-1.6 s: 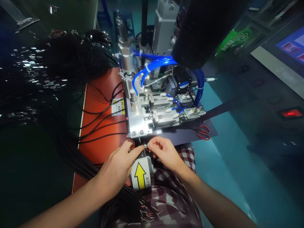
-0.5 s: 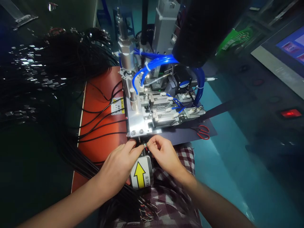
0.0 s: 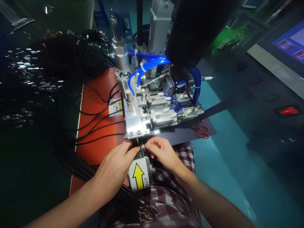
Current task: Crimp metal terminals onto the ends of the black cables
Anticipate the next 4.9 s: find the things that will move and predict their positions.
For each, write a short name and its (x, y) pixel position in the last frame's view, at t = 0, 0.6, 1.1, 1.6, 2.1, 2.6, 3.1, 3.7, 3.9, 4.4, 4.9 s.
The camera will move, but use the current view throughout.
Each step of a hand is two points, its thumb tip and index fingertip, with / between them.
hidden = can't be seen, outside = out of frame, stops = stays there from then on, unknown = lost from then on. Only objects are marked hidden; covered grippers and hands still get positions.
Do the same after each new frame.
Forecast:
black cable: (95, 166) (94, 166) (91, 167) (89, 170) (89, 171) (91, 169) (98, 165) (96, 167) (89, 176) (86, 180) (77, 179)
left hand: (127, 157)/(140, 150) (128, 156)/(140, 150) (129, 155)/(141, 149) (128, 155)/(140, 150) (129, 155)/(142, 149) (127, 156)/(139, 150) (122, 166)/(140, 148) (129, 160)/(139, 148) (131, 160)/(140, 151) (94, 187)/(97, 183) (115, 165)/(131, 152)

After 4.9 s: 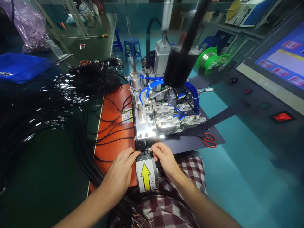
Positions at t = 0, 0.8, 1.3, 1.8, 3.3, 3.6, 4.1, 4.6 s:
black cable: (105, 161) (105, 161) (113, 140) stops
black cable: hidden hidden hidden (126, 190) (108, 157) (108, 157) (106, 157) (105, 157)
left hand: (127, 163)/(140, 153) (127, 174)/(130, 156) (126, 156)/(132, 147) (124, 179)/(131, 182) (152, 161)/(152, 166) (152, 160)/(151, 165) (151, 156)/(151, 157) (148, 152)/(146, 159)
right hand: (152, 145)/(153, 151) (162, 144)/(159, 151) (170, 150)/(168, 158) (167, 160)/(168, 168) (157, 156)/(157, 161) (155, 157)/(156, 161) (151, 160)/(152, 163) (151, 156)/(152, 160)

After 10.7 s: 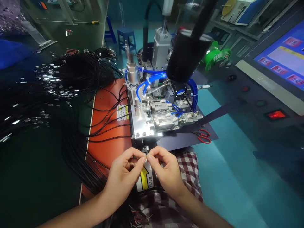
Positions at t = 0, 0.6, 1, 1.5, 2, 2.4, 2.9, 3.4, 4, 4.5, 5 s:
black cable: (99, 163) (103, 158) (103, 159) (103, 158) stops
left hand: (147, 158)/(146, 162) (142, 154)/(147, 153) (136, 154)/(148, 149) (137, 155)/(147, 149) (135, 157)/(145, 149) (138, 155)/(146, 148) (139, 154)/(147, 148) (137, 153)/(146, 148) (137, 153)/(146, 148) (135, 154)/(146, 147) (133, 155)/(146, 147)
right hand: (149, 156)/(149, 162) (153, 147)/(155, 152) (151, 146)/(152, 150) (151, 146)/(152, 150) (152, 146)/(152, 151) stops

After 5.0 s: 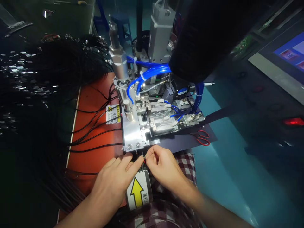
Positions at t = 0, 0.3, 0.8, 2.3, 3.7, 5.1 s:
left hand: (125, 169)/(140, 157) (127, 168)/(141, 159) (127, 169)/(141, 159) (126, 169)/(139, 159) (130, 169)/(140, 161) (120, 170)/(128, 167)

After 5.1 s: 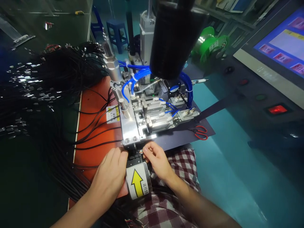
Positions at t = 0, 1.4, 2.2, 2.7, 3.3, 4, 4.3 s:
black cable: (88, 167) (93, 164) (88, 168) (87, 166) (96, 144) stops
black cable: hidden hidden hidden hidden hidden (109, 181) (83, 181)
left hand: (121, 163)/(128, 161) (130, 165)/(140, 153) (113, 181)/(118, 161) (111, 183)/(117, 162) (95, 187)/(105, 187) (104, 190)/(110, 177) (140, 178)/(143, 182)
right hand: (143, 147)/(145, 153) (143, 147)/(146, 153) (143, 149)/(146, 154) (153, 147)/(151, 153) (164, 153)/(165, 160) (143, 175)/(142, 175) (147, 175)/(145, 174)

